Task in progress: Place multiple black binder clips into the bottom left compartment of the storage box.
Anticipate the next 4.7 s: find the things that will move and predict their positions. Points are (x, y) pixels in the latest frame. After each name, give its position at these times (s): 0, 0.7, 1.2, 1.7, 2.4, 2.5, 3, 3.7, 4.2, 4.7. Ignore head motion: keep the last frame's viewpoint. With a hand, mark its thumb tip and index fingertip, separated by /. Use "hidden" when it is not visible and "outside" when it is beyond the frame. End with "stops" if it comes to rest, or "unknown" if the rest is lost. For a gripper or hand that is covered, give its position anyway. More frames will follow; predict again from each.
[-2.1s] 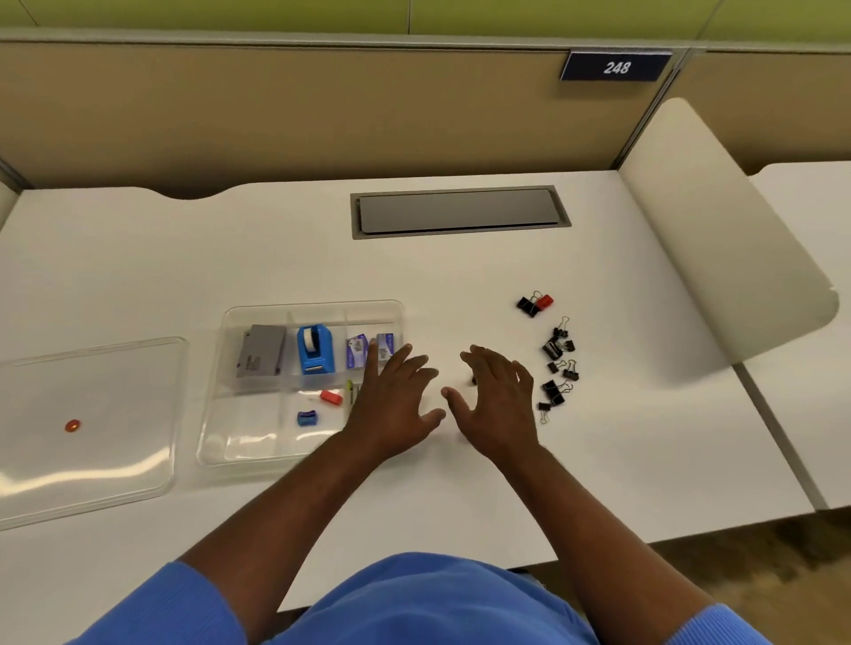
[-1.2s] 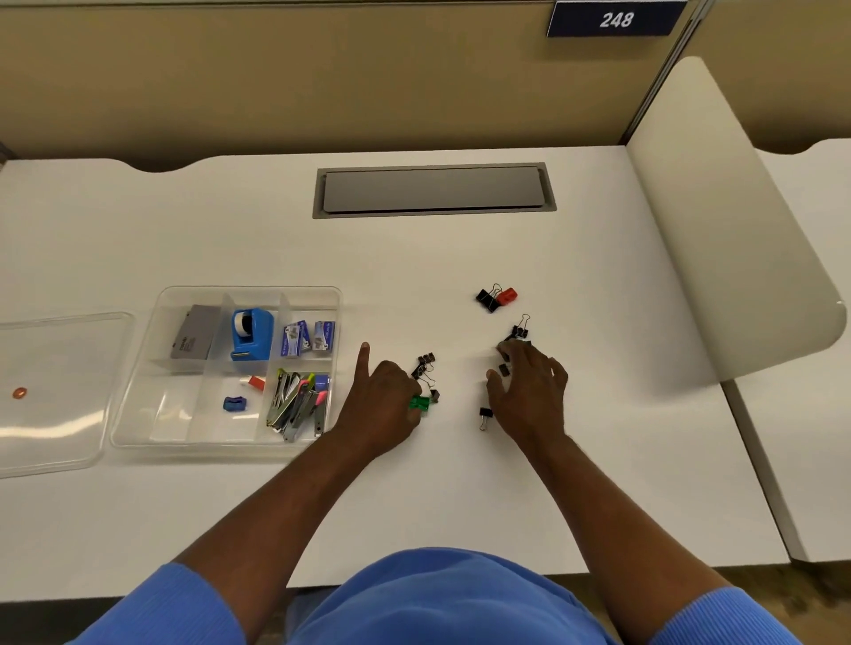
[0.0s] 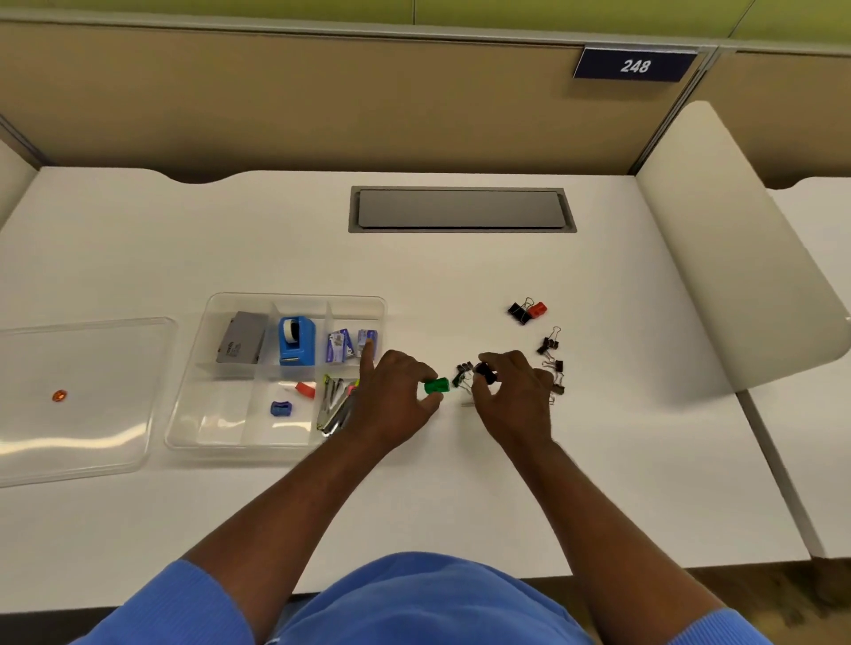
green pencil sharpener: (436, 386) (269, 412) hidden hidden (270, 432) stops
black pencil sharpener: (485, 372) (303, 413) stops
red pencil sharpener: (537, 310) (537, 310) (537, 310) (537, 310) (537, 310) (537, 310) (534, 315) (477, 350) (337, 383) (291, 409)
left hand: (438, 391)/(430, 376) (263, 422)/(253, 407) (272, 417)/(264, 372) (360, 402)/(351, 354) (502, 362)/(491, 320) (509, 360)/(496, 312) (514, 365)/(492, 311) (476, 353)/(475, 336) (326, 398)/(320, 378) (284, 430)/(273, 388)
right hand: (477, 377)/(480, 360) (270, 422)/(277, 401) (276, 423)/(299, 388) (378, 407)/(394, 378) (534, 342)/(544, 320) (539, 333)/(548, 310) (545, 320)/(537, 310) (491, 360)/(487, 328) (394, 390)/(391, 352) (361, 412)/(362, 377)

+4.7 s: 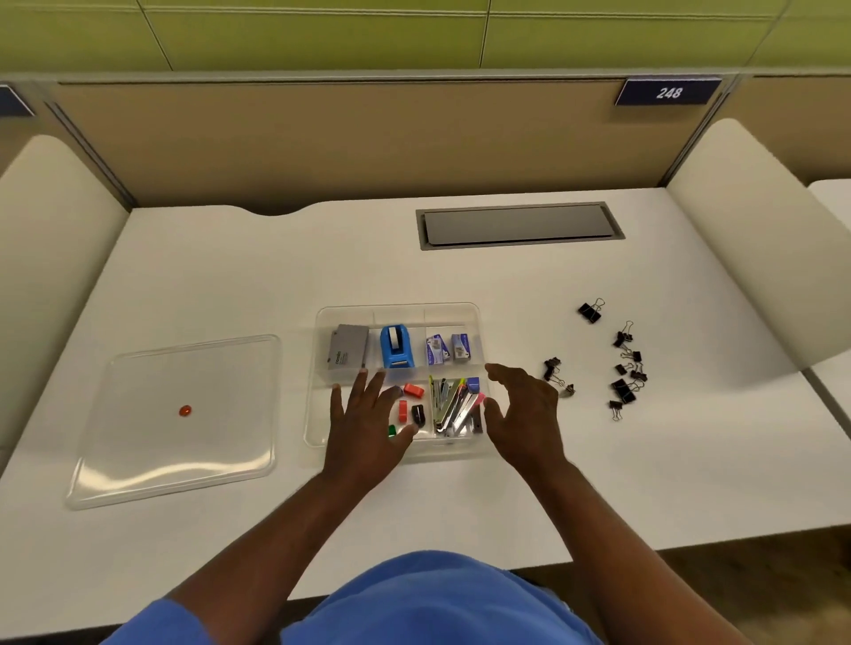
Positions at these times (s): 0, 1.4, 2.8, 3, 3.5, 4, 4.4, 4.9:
bunch of black binder clips: (556, 374) (556, 390) (555, 402) (557, 402) (541, 376) (419, 384) (332, 404) (337, 403)
bunch of black binder clips: (622, 392) (619, 394) (599, 400) (596, 399) (570, 369) (458, 372) (365, 398) (353, 397)
left hand: (418, 421)/(399, 386) (579, 393)/(564, 345) (566, 406)/(570, 399) (568, 406)/(573, 398) (560, 377)/(559, 369) (430, 393)/(427, 382) (334, 413)/(329, 399) (345, 409)/(334, 370)
right hand: (489, 400)/(490, 367) (622, 406)/(633, 360) (625, 404)/(612, 399) (621, 403)/(605, 396) (585, 376)/(570, 361) (461, 379)/(449, 362) (354, 405)/(345, 385) (350, 411)/(353, 369)

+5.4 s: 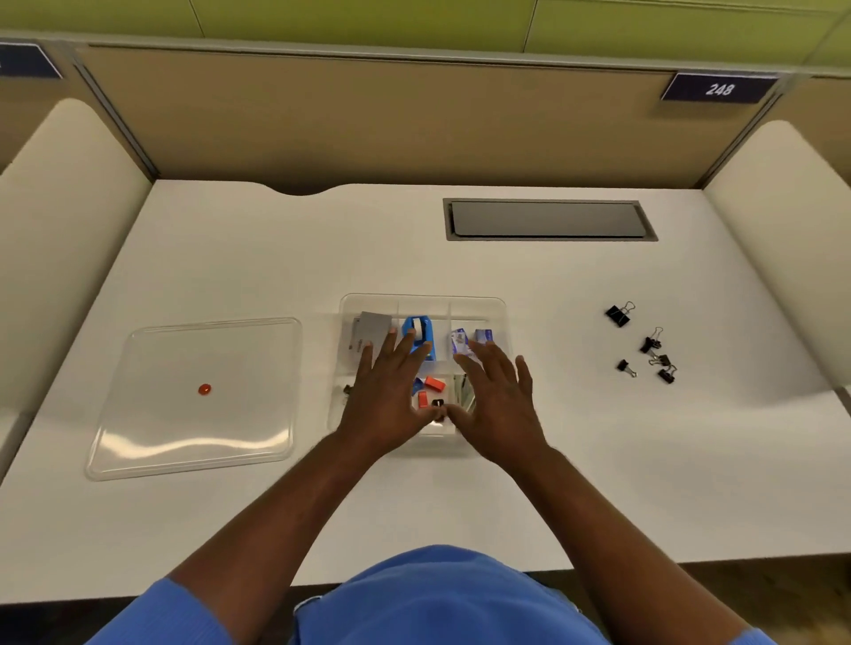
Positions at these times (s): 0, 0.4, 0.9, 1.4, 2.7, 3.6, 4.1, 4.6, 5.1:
small black binder clip: (624, 366) (624, 366) (624, 366) (631, 371) (641, 379) (583, 365) (428, 382) (354, 394) hidden
bunch of small black binder clips: (665, 368) (665, 368) (665, 368) (663, 361) (663, 383) (593, 360) (458, 383) (370, 390) (374, 397)
left hand: (449, 403)/(425, 337) (561, 400)/(543, 341) (632, 403)/(618, 359) (637, 369)/(639, 357) (641, 378)/(642, 376) (585, 371)/(585, 369) (424, 388)/(421, 388) (360, 403)/(360, 382) (406, 404)/(390, 341)
right hand: (443, 405)/(459, 353) (560, 401)/(576, 351) (664, 408)/(671, 371) (679, 383)/(662, 366) (683, 386)/(672, 387) (611, 368)/(599, 361) (448, 389)/(439, 383) (370, 402)/(370, 378) (397, 410)/(423, 355)

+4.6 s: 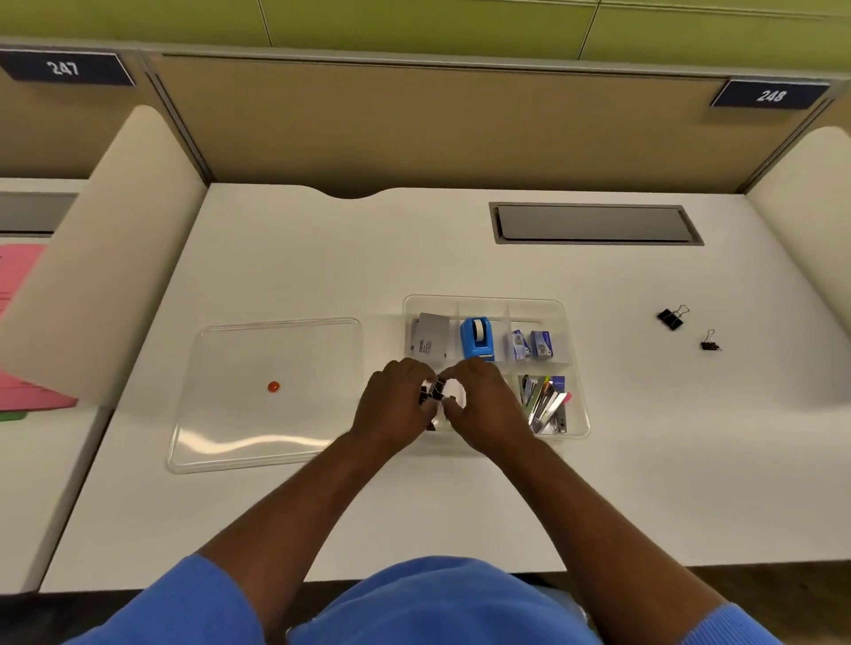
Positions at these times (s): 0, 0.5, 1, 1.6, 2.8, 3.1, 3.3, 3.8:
bunch of small black binder clips: (437, 388) (441, 396) (445, 405) stops
large black binder clip: (670, 319) (670, 319) (670, 319) (670, 319) (673, 357) (679, 366) (675, 370) (607, 362)
small black binder clip: (710, 344) (710, 344) (710, 344) (710, 344) (698, 356) (710, 369) (712, 372) (647, 371)
left hand: (435, 401)/(434, 381) (481, 403)/(464, 341) (607, 399)/(583, 337) (690, 383)/(671, 329) (689, 354)/(679, 346) (691, 365)/(695, 357) (695, 372)/(698, 344) (637, 369)/(645, 359)
right hand: (445, 400)/(443, 377) (472, 408)/(495, 355) (614, 398)/(638, 338) (713, 389)/(730, 346) (718, 369)/(702, 348) (713, 373)/(705, 353) (708, 375)/(701, 355) (646, 379)/(642, 361)

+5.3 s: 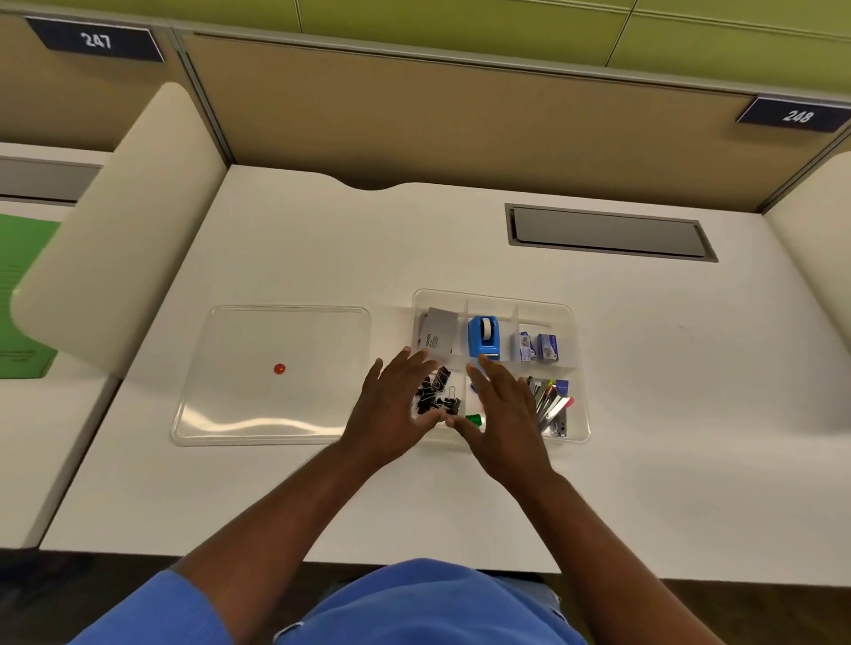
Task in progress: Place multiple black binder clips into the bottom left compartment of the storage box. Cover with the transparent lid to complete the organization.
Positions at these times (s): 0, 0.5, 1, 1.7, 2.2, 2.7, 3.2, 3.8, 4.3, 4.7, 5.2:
transparent lid with red dot: (279, 368) (279, 368) (279, 368) (292, 372) (295, 370) (412, 371) (483, 359) stops
left hand: (446, 412)/(435, 358) (387, 459)/(360, 395) (233, 416)/(211, 369) (190, 364)/(174, 354) (178, 364)/(182, 357) (311, 362)/(313, 349) (404, 353)/(402, 335) (409, 349)/(406, 334) (406, 357)/(405, 342) stops
right hand: (448, 419)/(471, 366) (395, 454)/(412, 386) (313, 409)/(342, 363) (338, 369)/(368, 359) (364, 353)/(374, 347) (501, 361)/(512, 353) (602, 356)/(593, 344) (589, 360)/(586, 350) (590, 364)/(586, 354) (584, 368)/(584, 356) (578, 375)/(583, 359)

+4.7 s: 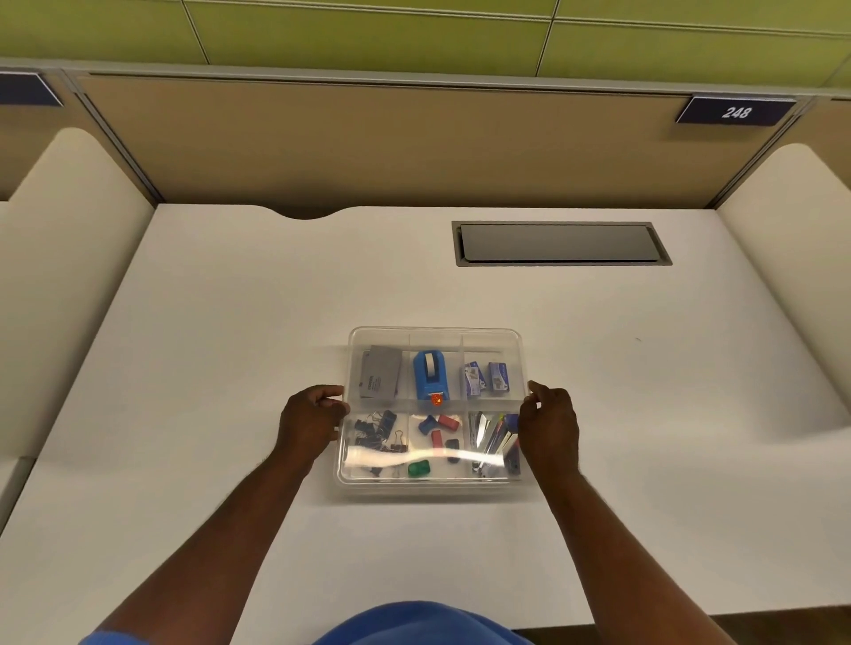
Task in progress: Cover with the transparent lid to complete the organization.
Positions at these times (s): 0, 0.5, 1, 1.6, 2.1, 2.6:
left hand: (342, 410)/(341, 395) (340, 412)/(342, 393) (349, 424)/(338, 388) (402, 363)/(373, 326) (408, 369)/(377, 328) (411, 371)/(378, 327)
right hand: (532, 401)/(533, 386) (526, 409)/(532, 390) (530, 415)/(531, 386) (481, 362)/(505, 330) (469, 365)/(497, 328) (467, 367)/(498, 329)

